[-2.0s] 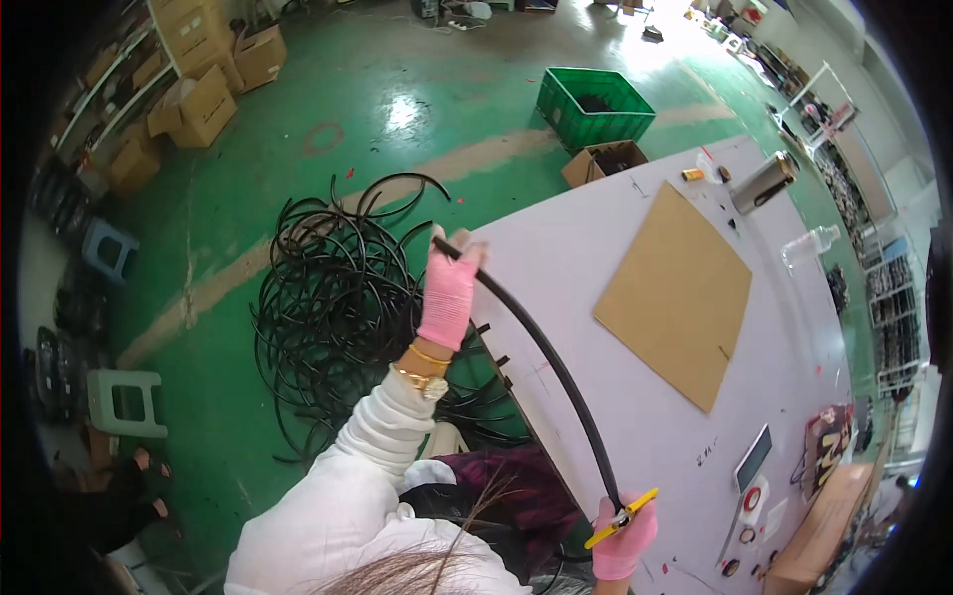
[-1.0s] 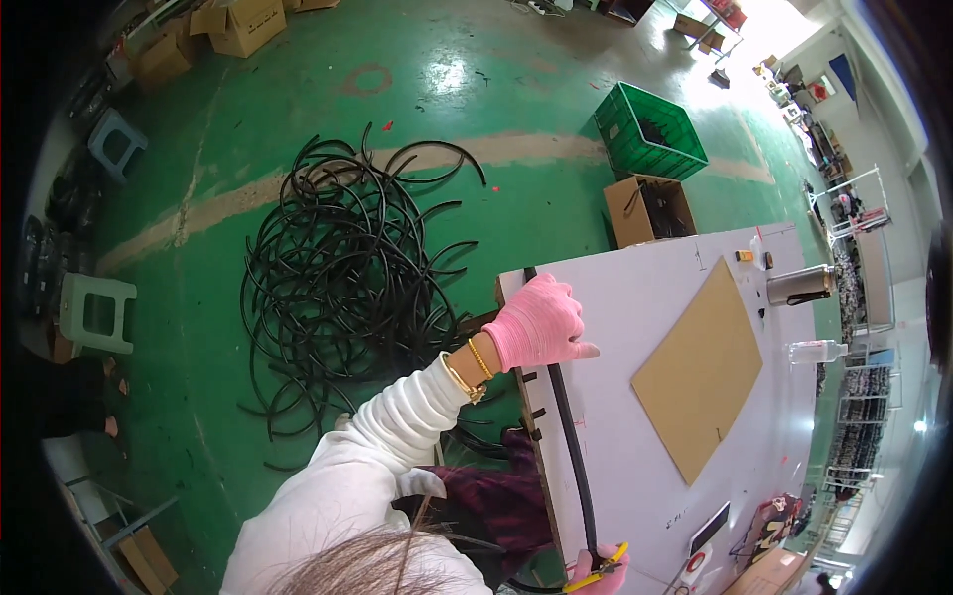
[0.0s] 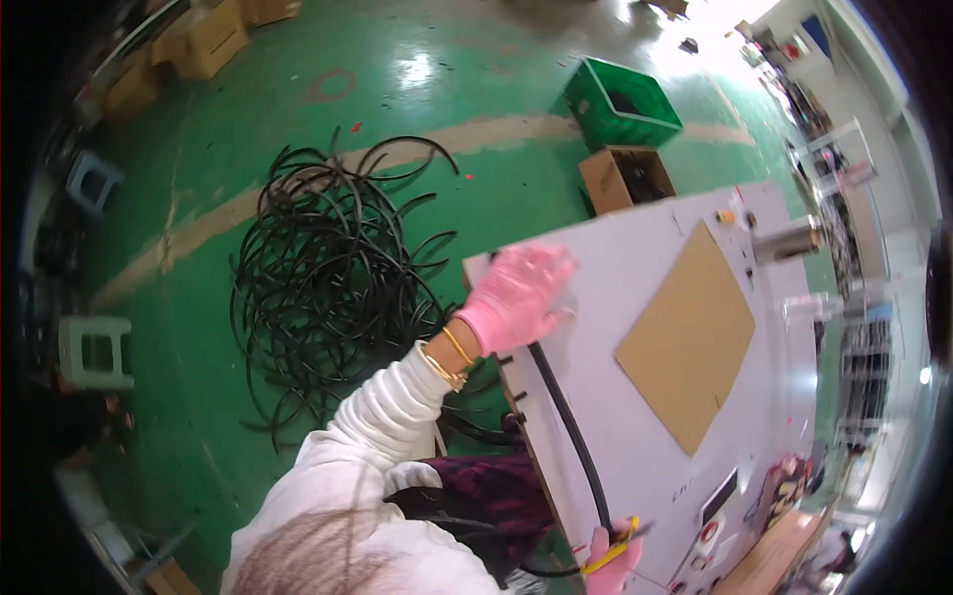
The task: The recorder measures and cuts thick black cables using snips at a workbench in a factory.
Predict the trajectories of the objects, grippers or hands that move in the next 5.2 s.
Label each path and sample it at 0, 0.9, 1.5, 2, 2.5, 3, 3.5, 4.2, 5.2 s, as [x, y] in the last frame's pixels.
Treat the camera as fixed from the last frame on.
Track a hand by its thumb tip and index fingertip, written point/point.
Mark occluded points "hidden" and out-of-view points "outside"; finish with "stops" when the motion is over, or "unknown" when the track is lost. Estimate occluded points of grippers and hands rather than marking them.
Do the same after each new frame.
yellow-handled scissors: [616, 547] outside [606, 587] [608, 586] [609, 577] [614, 574] [614, 574] outside outside
thick black cable: [572, 424] [550, 507] [564, 514] [540, 501] [576, 515] [589, 509] [594, 513] [610, 565] [603, 571]
right hand: [600, 530]/[611, 527] outside [598, 594]/outside [597, 593]/outside [604, 588]/[606, 593] [610, 586]/[608, 587] [608, 586]/[608, 587] outside outside

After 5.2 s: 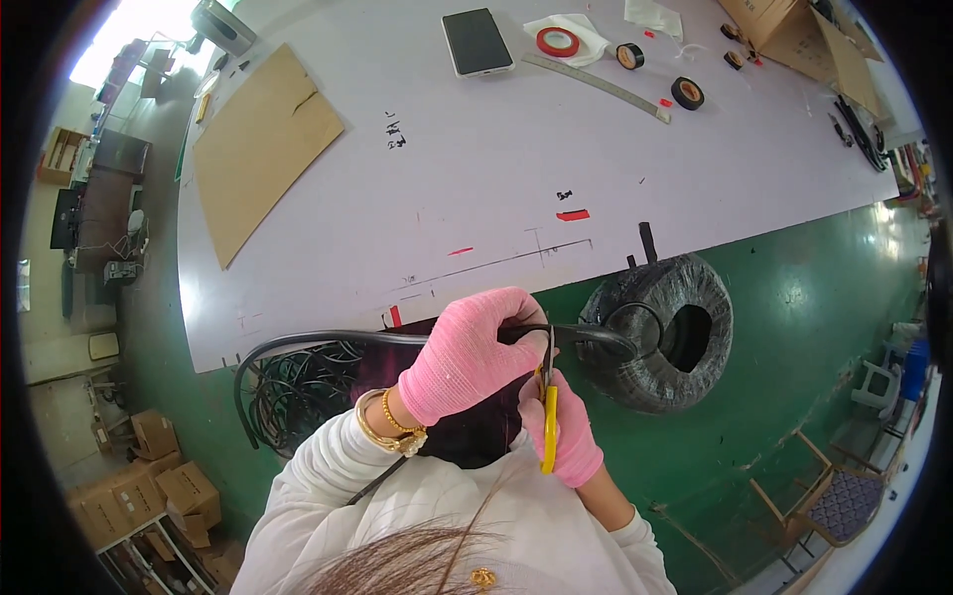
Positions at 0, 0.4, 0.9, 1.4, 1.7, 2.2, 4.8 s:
yellow-handled scissors: [548, 394] [551, 395] [549, 411] [549, 421] [611, 396] [391, 385] [637, 580]
thick black cable: [365, 336] [363, 343] [572, 350] [572, 363] [561, 394] [325, 332] hidden
left hand: [531, 341]/[535, 331] [528, 341]/[535, 286] [528, 367]/[591, 332] [523, 377]/[578, 361] [469, 415]/[533, 396] [398, 374]/[418, 332] unknown
right hand: [532, 385]/[520, 396] [540, 386]/[525, 400] [514, 417]/[529, 422] [517, 437]/[537, 441] [555, 391]/[593, 373] [343, 394]/[360, 361] unknown

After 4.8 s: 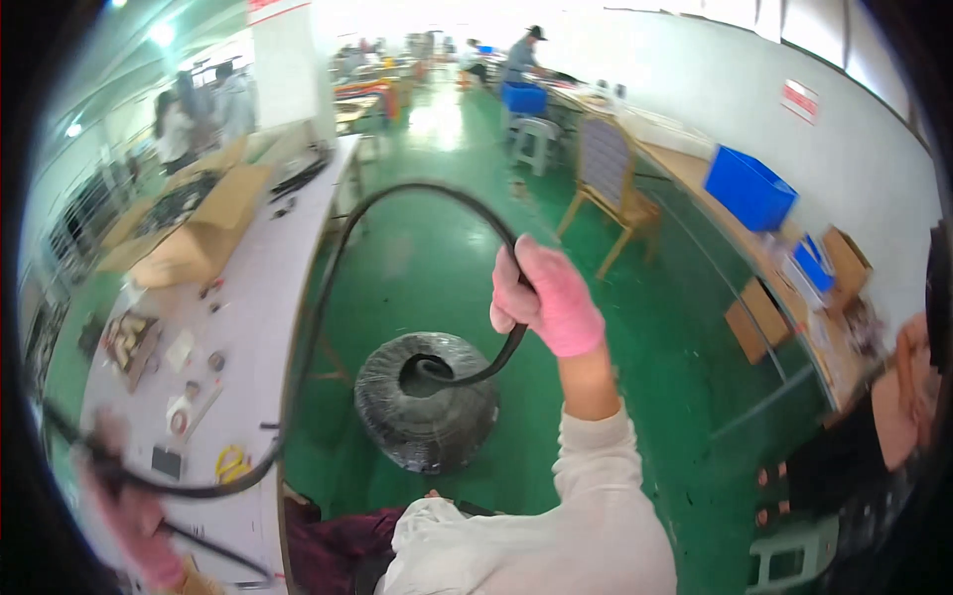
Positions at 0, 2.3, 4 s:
thick black cable: [357, 216] [219, 417] [160, 564]
left hand: [107, 440]/[127, 401] [104, 268]/[148, 289] [167, 554]/[181, 550]
right hand: [525, 243]/[519, 288] [529, 157]/[524, 147] [238, 548]/[233, 553]

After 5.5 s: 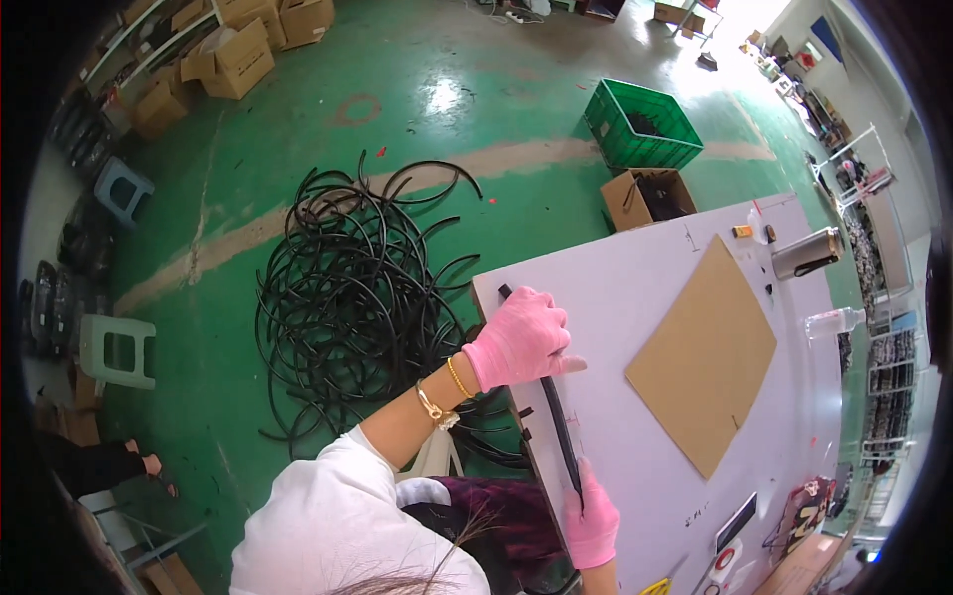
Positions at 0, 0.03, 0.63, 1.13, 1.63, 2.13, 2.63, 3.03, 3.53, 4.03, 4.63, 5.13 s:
thick black cable: [560, 424] [560, 423] [549, 414] [547, 417] [545, 426] [564, 552] [572, 550] [569, 548] [562, 547] [563, 548] [584, 562] [575, 570]
left hand: [575, 365]/[544, 352] [576, 364]/[543, 350] [561, 357]/[531, 342] [553, 357]/[526, 345] [544, 340]/[571, 288] [525, 282]/[549, 246] [522, 269]/[546, 239] [521, 270]/[544, 236] [520, 266]/[543, 234] [521, 267]/[544, 236] [593, 522]/[629, 514] outside
right hand: [577, 494]/[585, 463] [576, 492]/[584, 461] [572, 484]/[578, 454] [571, 484]/[576, 453] [564, 491]/[575, 462] outside outside outside outside stops

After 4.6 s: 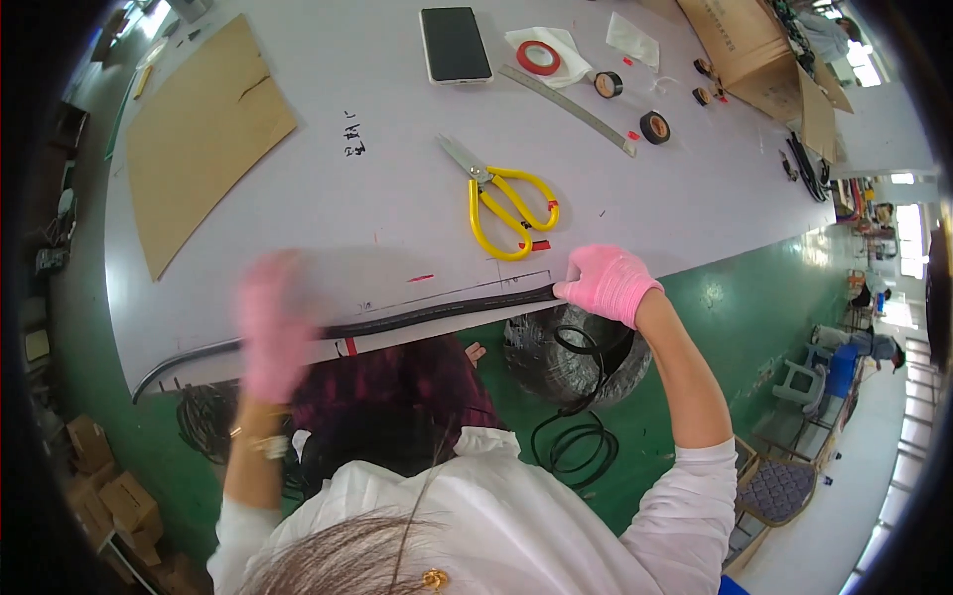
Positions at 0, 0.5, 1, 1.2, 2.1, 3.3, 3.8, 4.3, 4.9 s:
yellow-handled scissors: [496, 195] [496, 195] [496, 195] [496, 195] [506, 437] [461, 415] [460, 417] [466, 419] [472, 436]
thick black cable: [365, 327] [385, 336] [392, 335] [385, 349] [468, 350] [428, 384] [426, 381] [427, 380] [478, 393]
left hand: [312, 305]/[300, 259] [535, 294]/[528, 284] [537, 295]/[529, 282] [532, 312]/[525, 301] [432, 362]/[433, 359] [433, 393]/[427, 385] [437, 390]/[428, 379] [435, 390]/[431, 363] [439, 418]/[493, 389]
right hand: [563, 291]/[584, 284] [556, 292]/[568, 285] [557, 297]/[572, 294] [560, 289]/[571, 281] [473, 446]/[473, 439] [421, 464]/[446, 410] [423, 465]/[440, 413] [445, 425]/[432, 419] [445, 447]/[446, 453]

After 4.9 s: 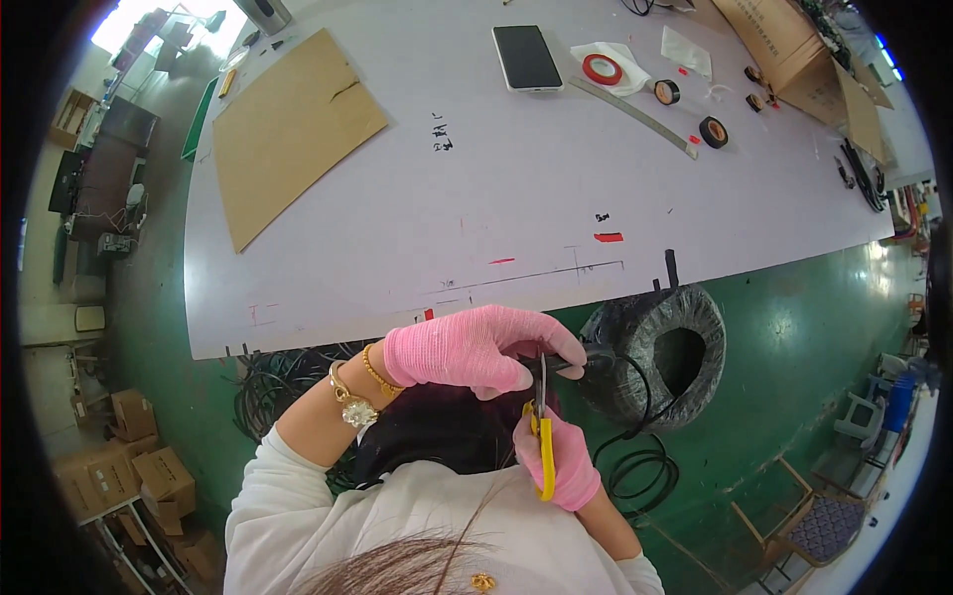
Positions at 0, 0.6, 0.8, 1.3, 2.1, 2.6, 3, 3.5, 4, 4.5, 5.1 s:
yellow-handled scissors: [542, 425] [618, 397] [599, 391] [444, 381] [361, 327] [349, 265] [351, 262] [353, 271] [376, 323] [681, 291] [640, 267]
thick black cable: [555, 363] [547, 372] [538, 359] [360, 343] [279, 319] [284, 304] [283, 299] [286, 303] [295, 336] [408, 339] [431, 321]
left hand: [516, 384]/[570, 362] [494, 395]/[550, 366] [306, 379]/[314, 305] [320, 332]/[341, 351] [226, 287]/[222, 290] [228, 291]/[236, 312] [223, 287]/[229, 306] [223, 291]/[218, 293] [229, 299]/[205, 287] [210, 303]/[194, 285] [207, 302]/[192, 284]
right hand: [514, 433]/[513, 440] [566, 389]/[607, 371] [551, 377]/[579, 384] [418, 383]/[436, 375] [379, 346]/[372, 331] [372, 291]/[371, 274] [370, 287]/[372, 268] [371, 292]/[371, 277] [381, 341]/[383, 329] [665, 319]/[672, 317] [637, 289]/[658, 281]

